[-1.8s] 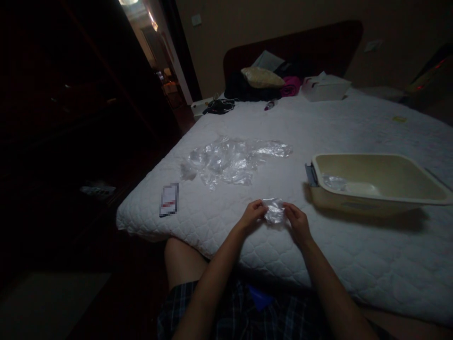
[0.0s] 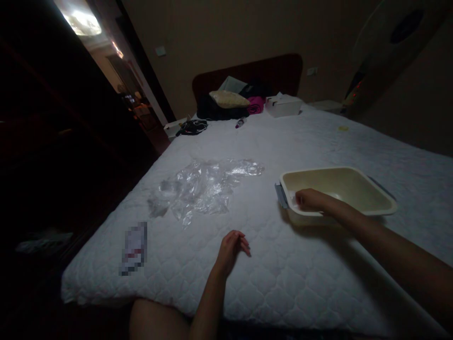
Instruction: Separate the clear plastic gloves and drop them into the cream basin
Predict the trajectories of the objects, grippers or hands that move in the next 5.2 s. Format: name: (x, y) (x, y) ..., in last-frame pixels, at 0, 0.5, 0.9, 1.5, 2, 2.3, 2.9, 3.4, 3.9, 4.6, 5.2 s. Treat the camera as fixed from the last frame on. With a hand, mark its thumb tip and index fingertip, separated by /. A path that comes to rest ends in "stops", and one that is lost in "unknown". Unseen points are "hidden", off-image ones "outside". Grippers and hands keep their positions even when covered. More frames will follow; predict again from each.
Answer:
folded clear plastic glove: (293, 200) (304, 202) stops
loose clear plastic glove: hidden hidden hidden (217, 198) (210, 212) (217, 214) (234, 218) (242, 225) (244, 249) (240, 248) (236, 259)
left hand: (239, 232)/(244, 237) (238, 235)/(243, 239) (199, 233)/(202, 234) (198, 234)/(201, 233) (199, 235)/(201, 233) (207, 233)/(203, 226) (193, 215)/(191, 217) (197, 211)/(196, 215) (246, 240)/(244, 237) (220, 226)/(225, 233) (226, 228)/(231, 237)
right hand: (302, 208)/(300, 208) (262, 196)/(260, 195) (237, 227)/(234, 226) (214, 217)/(210, 212) (219, 219)/(222, 219) (225, 216)/(226, 213) (246, 212)/(249, 210) (258, 220)/(261, 217) (256, 232)/(259, 233) unknown

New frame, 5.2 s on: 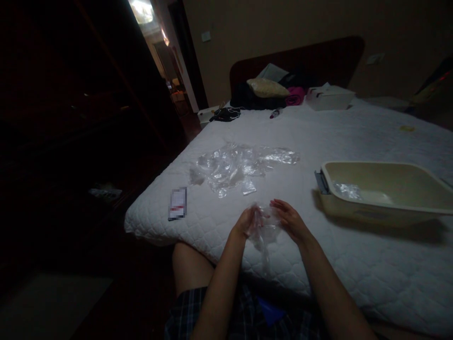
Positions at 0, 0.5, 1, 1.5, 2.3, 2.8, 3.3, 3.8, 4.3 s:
loose clear plastic glove: (265, 230) (270, 230) (276, 230) (271, 226) (272, 226) (271, 220) (274, 218) stops
left hand: (258, 203)/(261, 212) (260, 210)/(267, 209) (265, 215)/(271, 210) (258, 207)/(259, 206) (248, 211)/(256, 214) (250, 210)/(249, 205) (260, 221)/(262, 212) stops
right hand: (278, 211)/(276, 201) (285, 205)/(284, 205) (296, 200)/(291, 209) (293, 203)/(291, 198) (288, 205)/(290, 198) (288, 199)/(289, 194) (289, 216)/(287, 210) (281, 213)/(279, 211) (271, 219)/(270, 217)

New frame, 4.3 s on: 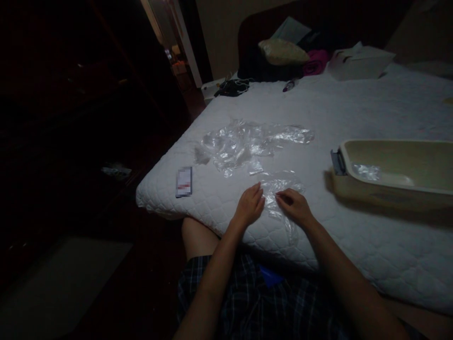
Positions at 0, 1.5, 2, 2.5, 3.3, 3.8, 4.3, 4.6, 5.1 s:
loose clear plastic glove: (280, 195) (284, 187) (285, 187) (284, 189) (284, 196) (283, 194) (283, 196) (284, 197) (282, 194)
left hand: (264, 199)/(265, 191) (261, 209)/(267, 201) (260, 208)/(267, 202) (261, 208)/(267, 202) (262, 209)/(268, 203) (264, 211)/(268, 207) (263, 211)/(268, 209) (266, 211)/(269, 208) (262, 208)/(267, 203)
right hand: (277, 198)/(276, 196) (276, 214)/(270, 209) (274, 212)/(269, 205) (276, 212)/(272, 207) (275, 227)/(269, 223) (280, 205)/(277, 203) (277, 194)/(277, 189) (275, 194)/(274, 194) (296, 212)/(293, 207)

